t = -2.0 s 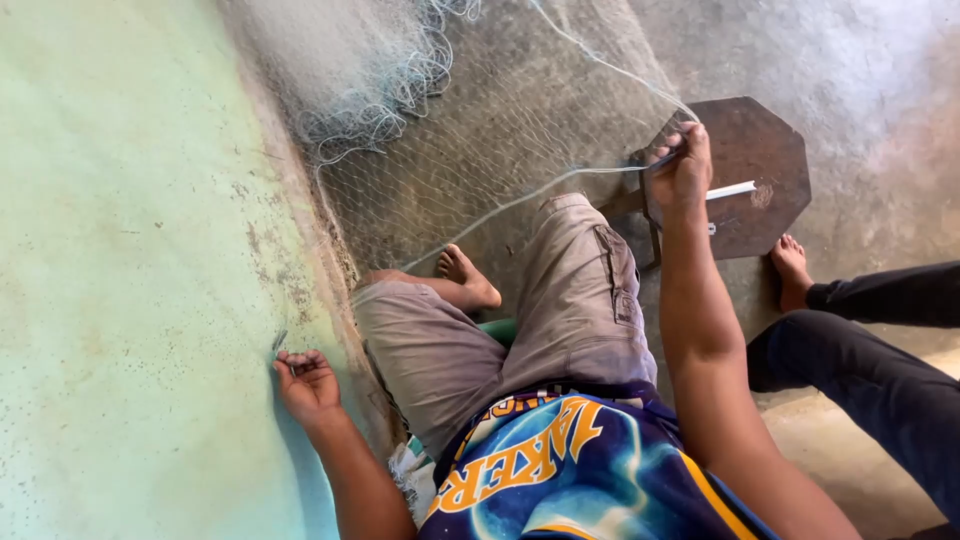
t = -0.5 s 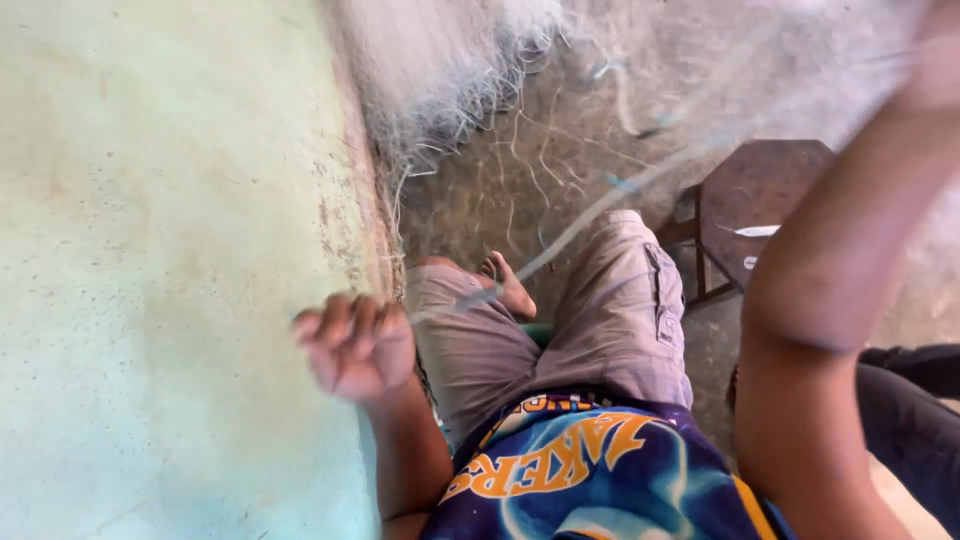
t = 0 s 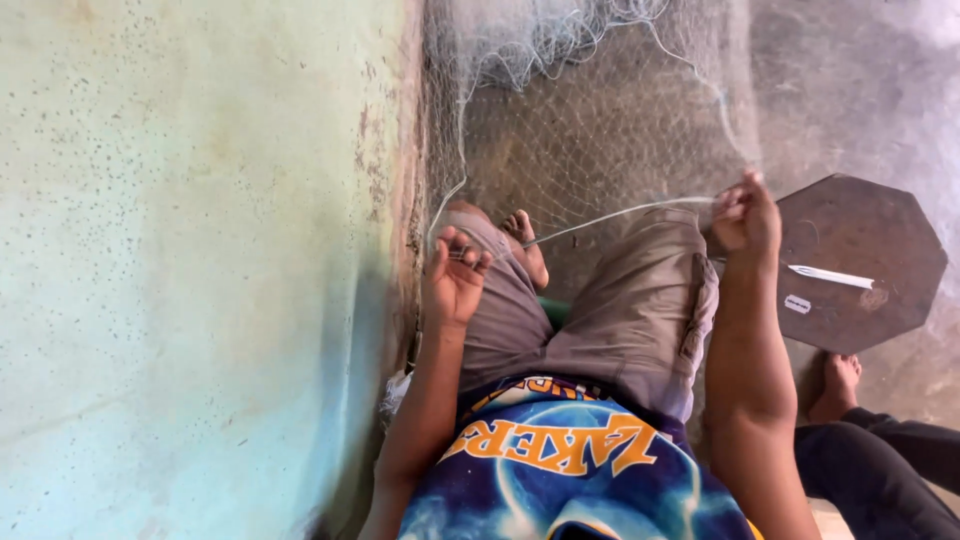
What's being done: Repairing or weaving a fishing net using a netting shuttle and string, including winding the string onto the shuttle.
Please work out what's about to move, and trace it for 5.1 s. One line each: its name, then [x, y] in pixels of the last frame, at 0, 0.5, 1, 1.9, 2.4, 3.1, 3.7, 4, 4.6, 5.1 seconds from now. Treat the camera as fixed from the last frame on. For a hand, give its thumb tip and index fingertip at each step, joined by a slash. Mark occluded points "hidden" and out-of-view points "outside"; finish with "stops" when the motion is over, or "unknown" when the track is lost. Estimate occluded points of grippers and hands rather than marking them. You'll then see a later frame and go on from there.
fishing net with blue rope edge: [578, 98] [514, 97] [577, 110] [564, 127] [561, 138] [559, 147] [552, 134] [544, 127] [547, 145] [551, 142]
left hand: [440, 244]/[450, 229] [475, 244]/[491, 231] [491, 201]/[500, 193] [521, 216]/[529, 217] [509, 230]/[513, 228] [544, 240]/[517, 241] [522, 246]/[504, 245] [501, 239]/[490, 239] [501, 248]/[489, 246] [523, 250]/[512, 237]
right hand: [754, 169]/[741, 193] [609, 188]/[581, 185] [671, 207]/[657, 202] [643, 212]/[628, 210] [647, 215]/[632, 213] [646, 221]/[633, 222] [646, 229]/[633, 229] [646, 224]/[634, 223] [649, 232]/[636, 229] [645, 235]/[631, 233]

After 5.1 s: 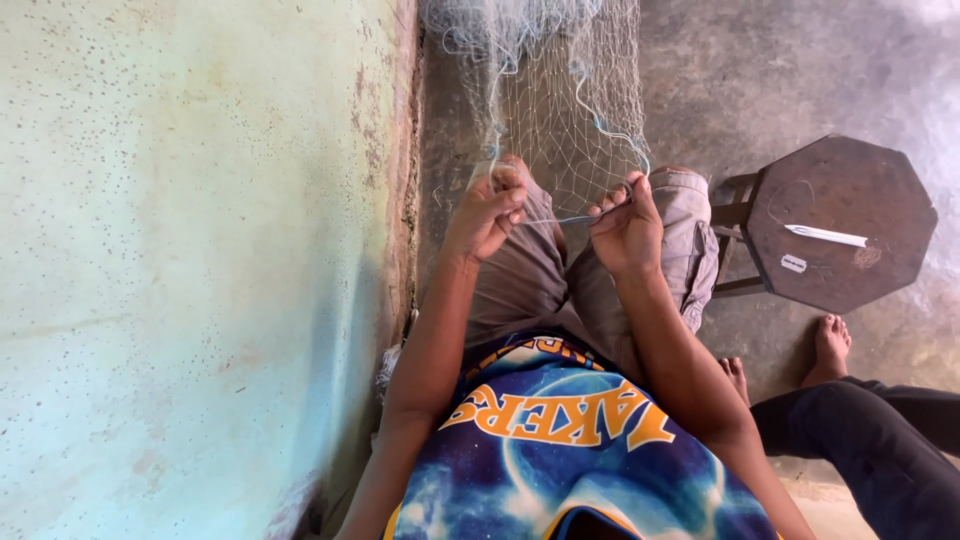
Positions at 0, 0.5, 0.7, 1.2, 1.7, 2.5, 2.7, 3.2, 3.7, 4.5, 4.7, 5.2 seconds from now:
fishing net with blue rope edge: [552, 83] [547, 67] [545, 77] [538, 75] [519, 81] [462, 68] [449, 66] [466, 65] [480, 83] [475, 92] stops
small razor blade: [794, 262] [794, 262] [794, 262] [794, 262] [794, 262] [772, 269] [723, 245] [563, 166] [535, 176] stops
left hand: [524, 194]/[513, 181] [510, 188]/[505, 188] [526, 201]/[509, 196] [522, 209]/[506, 204] [489, 205]/[471, 202] [457, 198]/[443, 197] [467, 194]/[451, 202] [503, 199]/[486, 205] [514, 197]/[503, 201] [508, 194]/[495, 195] stops
right hand: [644, 181]/[630, 179] [625, 181]/[612, 177] [621, 182]/[608, 179] [602, 182]/[590, 179] [619, 190]/[611, 184] [773, 272]/[770, 271] [793, 263]/[791, 264] [566, 176]/[566, 156] [533, 185]/[533, 173] [532, 177]/[535, 180] stops

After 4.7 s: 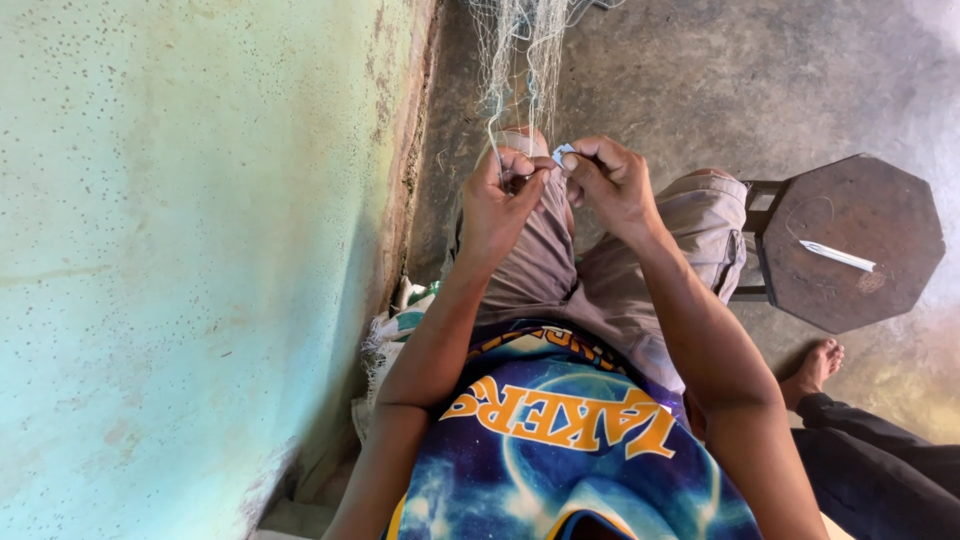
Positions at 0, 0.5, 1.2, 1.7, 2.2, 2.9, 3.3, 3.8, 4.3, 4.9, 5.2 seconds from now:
fishing net with blue rope edge: [519, 57] [519, 56] [546, 50] [576, 57] [580, 72] [580, 65] [579, 54] [581, 34] [590, 25] [587, 36] [585, 36]
left hand: [539, 171]/[524, 172] [536, 172]/[519, 170] [512, 158]/[526, 170] [503, 141]/[522, 142] [537, 168]/[528, 160] [545, 172]/[528, 162] [536, 165]/[521, 161] [520, 148]/[520, 152] [527, 142]/[522, 148] [538, 136]/[526, 146] [535, 140]/[529, 147]
right hand: [566, 158]/[567, 165] [564, 158]/[563, 163] [609, 158]/[604, 163] [675, 182]/[667, 178] [665, 183]/[657, 182] [671, 184]/[663, 179] [679, 182]/[671, 178] stops

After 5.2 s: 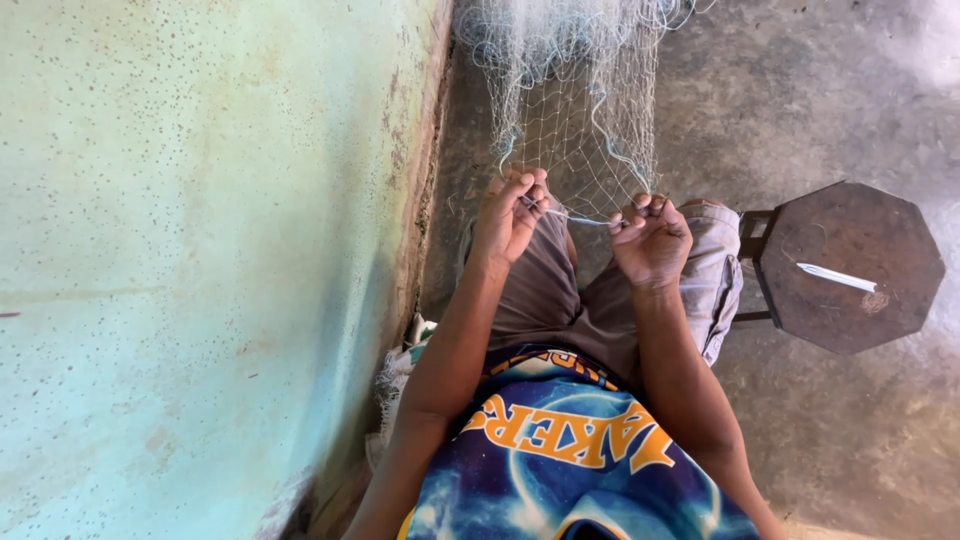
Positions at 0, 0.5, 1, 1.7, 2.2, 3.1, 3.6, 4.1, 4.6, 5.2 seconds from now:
fishing net with blue rope edge: [570, 87] [571, 88] [570, 90] [571, 97] [556, 98] [554, 103] [548, 103] [547, 107] [552, 101] [552, 98]
left hand: [531, 175]/[525, 182] [543, 173]/[531, 180] [532, 175]/[526, 177] [542, 185]/[540, 186] [532, 187]/[529, 193] [500, 182]/[507, 190] [503, 188]/[499, 192] [507, 194]/[500, 191] [508, 196]/[497, 192] [516, 196]/[505, 187]
right hand: [668, 207]/[659, 203] [665, 205]/[654, 204] [663, 206]/[654, 204] [657, 205]/[648, 202] [639, 195]/[630, 195] [651, 201]/[643, 197] stops

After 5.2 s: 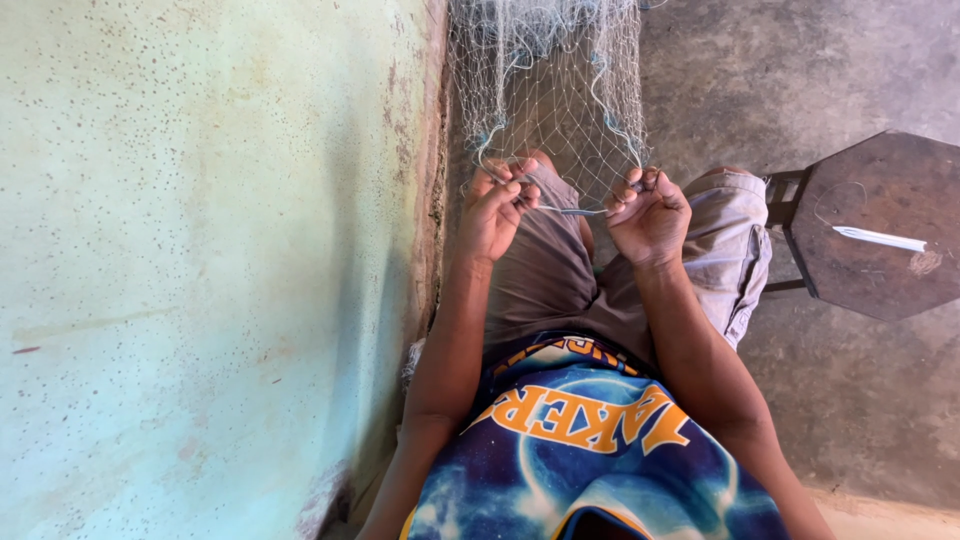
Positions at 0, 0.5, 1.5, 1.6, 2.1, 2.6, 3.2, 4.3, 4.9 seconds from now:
fishing net with blue rope edge: [549, 78] [553, 84] [546, 80] [545, 81] [545, 84] [531, 78] [527, 77] [466, 79] [469, 85]
small razor blade: hidden hidden hidden hidden hidden hidden hidden [517, 161] [493, 168]
left hand: [519, 185]/[507, 176] [533, 201]/[516, 180] [524, 179]/[506, 178] [517, 169]/[506, 173] [523, 167]/[504, 184] [514, 169]/[496, 185] [509, 166]/[495, 179] [487, 177]/[473, 192] [487, 180]/[473, 192]
right hand: [661, 178]/[652, 176] [661, 178]/[652, 176] [658, 179]/[648, 178] [657, 179]/[647, 178] [654, 179]/[644, 177] [638, 164]/[628, 164] [635, 165]/[625, 166] [519, 167]/[520, 162] [496, 171]/[496, 166]

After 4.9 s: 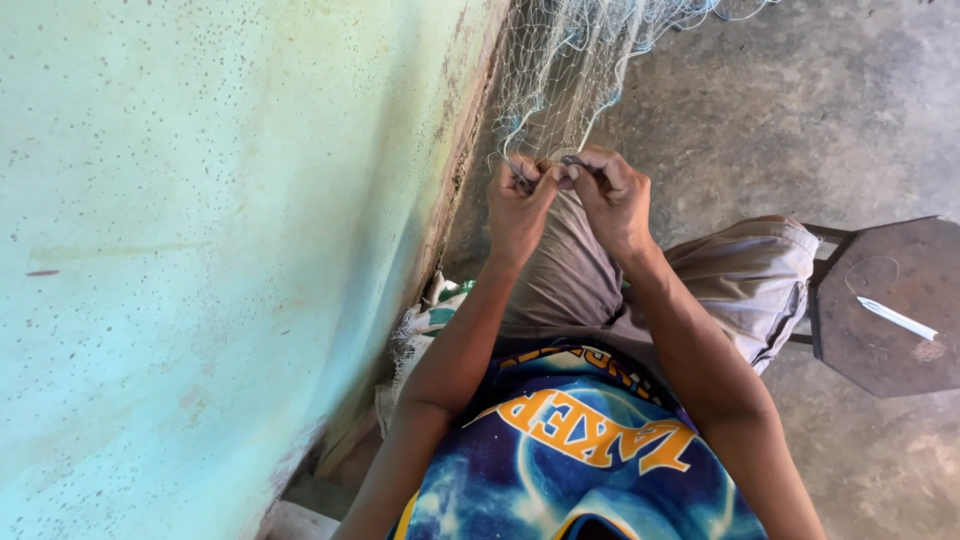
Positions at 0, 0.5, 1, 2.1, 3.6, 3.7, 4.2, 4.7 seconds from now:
fishing net with blue rope edge: [570, 63] [568, 65] [576, 66] [636, 48] [670, 69] stops
left hand: [554, 171]/[535, 180] [563, 177]/[546, 182] [573, 174]/[553, 181] [578, 149]/[564, 156] [588, 137]/[598, 132] [591, 140]/[599, 134] [602, 162]/[603, 149] [618, 179]/[612, 161]
right hand: [572, 165]/[575, 161] [586, 171]/[588, 166] [586, 172]/[590, 165] [723, 173]/[721, 163] [749, 209]/[746, 198] stops

